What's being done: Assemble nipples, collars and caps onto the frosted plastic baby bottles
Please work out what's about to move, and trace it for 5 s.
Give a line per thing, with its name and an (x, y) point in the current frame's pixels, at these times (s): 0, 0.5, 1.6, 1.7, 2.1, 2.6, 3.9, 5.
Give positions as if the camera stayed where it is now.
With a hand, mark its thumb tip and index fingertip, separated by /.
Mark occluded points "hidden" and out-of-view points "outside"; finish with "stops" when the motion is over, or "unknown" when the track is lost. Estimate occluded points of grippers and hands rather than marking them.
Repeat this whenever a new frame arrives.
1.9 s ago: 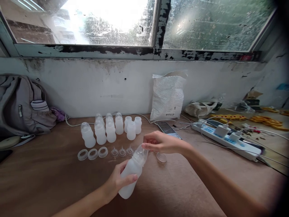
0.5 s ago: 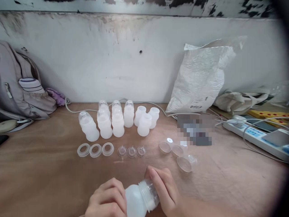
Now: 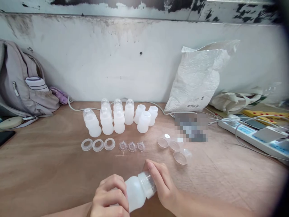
frosted baby bottle: (134, 193) (135, 193) (126, 176) (129, 155) (129, 124) (129, 121) stops
clear dome cap: (151, 182) (152, 177) (130, 156) (131, 132) (129, 108) (129, 108) (131, 109) (131, 109)
translucent collar ring: (110, 144) (110, 144) (110, 144) (110, 144) (110, 144) (110, 144) (120, 156) (131, 165)
clear silicone nipple: (140, 146) (140, 146) (140, 146) (140, 146) (140, 146) (140, 146) (131, 160) (131, 163)
left hand: outside outside/(150, 210) (131, 194)/(123, 164) (123, 181)/(118, 157) (109, 158)/(106, 146) (110, 159)/(108, 146) (115, 168)/(117, 154) (129, 174)/(132, 158)
right hand: (148, 164)/(151, 184) (154, 160)/(153, 174) (121, 178)/(122, 152) (124, 145)/(126, 123) (129, 117)/(126, 107) (130, 115)/(126, 105) (134, 167)/(133, 163) (140, 176)/(130, 164)

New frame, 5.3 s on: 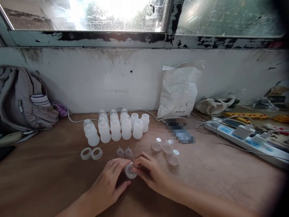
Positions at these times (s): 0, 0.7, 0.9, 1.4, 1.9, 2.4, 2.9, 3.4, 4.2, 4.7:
translucent collar ring: (131, 171) (128, 170) (130, 171) (130, 173) (132, 175) (132, 179) (133, 182) (132, 178) (132, 183) (131, 175)
clear silicone nipple: (131, 169) (128, 170) (130, 171) (130, 175) (131, 176) (132, 179) (133, 180) (132, 177) (133, 181) (131, 174)
left hand: (127, 179)/(132, 163) (127, 168)/(127, 168) (132, 176)/(130, 169) (131, 178)/(131, 171) (131, 176)/(132, 174) (132, 172)/(131, 175) (133, 175)/(131, 180) (132, 172)/(131, 172) (131, 175)/(129, 179) (129, 170)/(127, 172)
right hand: (135, 169)/(134, 170) (136, 168)/(134, 161) (133, 172)/(131, 168) (135, 178)/(132, 172) (135, 177)/(133, 173) (133, 173)/(132, 175) (133, 174)/(135, 179) (133, 171)/(132, 174) (134, 176)/(132, 179) (131, 171)/(129, 171)

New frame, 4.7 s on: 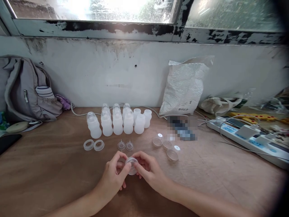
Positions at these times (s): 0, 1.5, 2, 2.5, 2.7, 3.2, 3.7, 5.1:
translucent collar ring: (132, 166) (134, 172) (136, 167) (137, 171) (137, 171) (130, 164) (130, 170) (130, 168)
clear silicone nipple: (132, 165) (134, 171) (135, 165) (134, 165) (135, 165) (128, 160) (129, 164) (131, 164)
left hand: (131, 161)/(128, 163) (132, 166)/(130, 172) (134, 166)/(134, 166) (134, 179)/(137, 175) (134, 178)/(137, 174) (125, 168)/(126, 164) (124, 171)/(125, 171) (133, 167)/(134, 159)
right hand: (133, 162)/(130, 162) (133, 166)/(137, 172) (136, 168)/(136, 165) (141, 172)/(138, 168) (141, 171)/(138, 166) (134, 172)/(131, 165) (137, 177)/(131, 170) (136, 157)/(135, 158)

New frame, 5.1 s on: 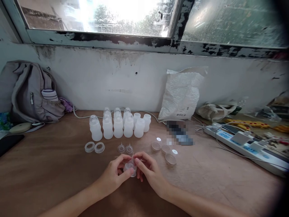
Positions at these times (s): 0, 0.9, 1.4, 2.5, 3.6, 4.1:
frosted baby bottle: (139, 128) (139, 129) (130, 160) (130, 166) (123, 173) (121, 171)
translucent collar ring: (130, 169) (121, 163) (113, 157) (130, 158) (136, 151) (136, 150)
clear silicone nipple: (131, 166) (120, 157) (112, 151) (131, 157) (140, 145) (140, 146)
left hand: (133, 169)/(134, 162) (121, 159)/(125, 159) (110, 151)/(117, 150) (127, 164)/(131, 149) (126, 165)/(136, 170) (123, 157)/(136, 172)
right hand: (136, 159)/(134, 160) (141, 128)/(141, 123) (132, 154)/(135, 140) (126, 180)/(122, 168) (142, 158)/(133, 144) (142, 159)/(134, 143)

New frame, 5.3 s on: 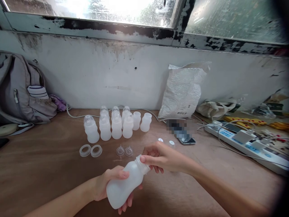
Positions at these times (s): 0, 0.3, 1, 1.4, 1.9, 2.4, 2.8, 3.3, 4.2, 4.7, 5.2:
frosted baby bottle: (124, 185) (123, 183) (124, 187) (124, 183) (124, 183) (124, 184) (124, 184) (124, 183) (125, 184) (128, 180) (133, 160)
translucent collar ring: (142, 164) (140, 162) (143, 166) (141, 162) (142, 161) (141, 163) (140, 163) (139, 162) (139, 162) (142, 159) (148, 158)
clear silicone nipple: (147, 159) (146, 156) (149, 161) (146, 158) (146, 156) (146, 159) (145, 158) (143, 156) (143, 156) (146, 154) (153, 157)
left hand: (129, 172)/(140, 188) (127, 170)/(139, 185) (129, 175)/(141, 191) (127, 170)/(139, 186) (127, 171)/(139, 185) (128, 171)/(140, 186) (128, 171)/(140, 186) (128, 169)/(139, 183) (128, 173)/(139, 182) (143, 184)/(140, 177) (141, 173)/(140, 155)
right hand: (142, 161)/(147, 166) (148, 170)/(138, 156) (143, 155)/(153, 170) (149, 157)/(145, 155) (148, 156)/(144, 155) (144, 153)/(154, 162) (145, 153)/(159, 159) (145, 152)/(150, 156) (145, 169)/(134, 151) (141, 160)/(133, 153) (130, 151)/(134, 150)

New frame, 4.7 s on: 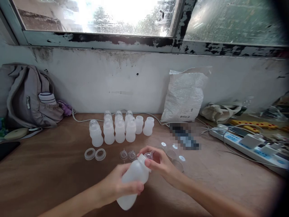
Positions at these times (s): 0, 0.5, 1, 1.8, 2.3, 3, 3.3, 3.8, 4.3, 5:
frosted baby bottle: (132, 184) (136, 164) (134, 159) (141, 134) stops
translucent collar ring: (145, 162) (150, 161) (146, 155) (141, 125) stops
clear silicone nipple: (149, 157) (156, 160) (153, 149) (142, 120) stops
translucent collar ring: (100, 154) (100, 154) (100, 154) (99, 155) (110, 159) (135, 168) (133, 170) (133, 171) (136, 169) (135, 177)
clear silicone nipple: (132, 155) (132, 155) (132, 155) (132, 155) (132, 155) (133, 164) (133, 169) (132, 167) (136, 169) (135, 173)
left hand: (146, 187)/(144, 180) (144, 176)/(144, 158) (150, 176)/(137, 152) (100, 159)/(100, 155) (108, 166)/(109, 166) (134, 177)/(136, 166) (135, 177)/(137, 168) (131, 160)/(131, 165) (135, 172)/(135, 167) (131, 178)/(132, 176)
right hand: (144, 163)/(137, 157) (134, 154)/(137, 153) (135, 150)/(134, 134) (138, 128)/(142, 123) (150, 147)/(149, 147) (138, 179)/(132, 169) (144, 165)/(137, 159) (141, 173)/(136, 166) (140, 168)/(137, 162) (143, 184)/(136, 176)

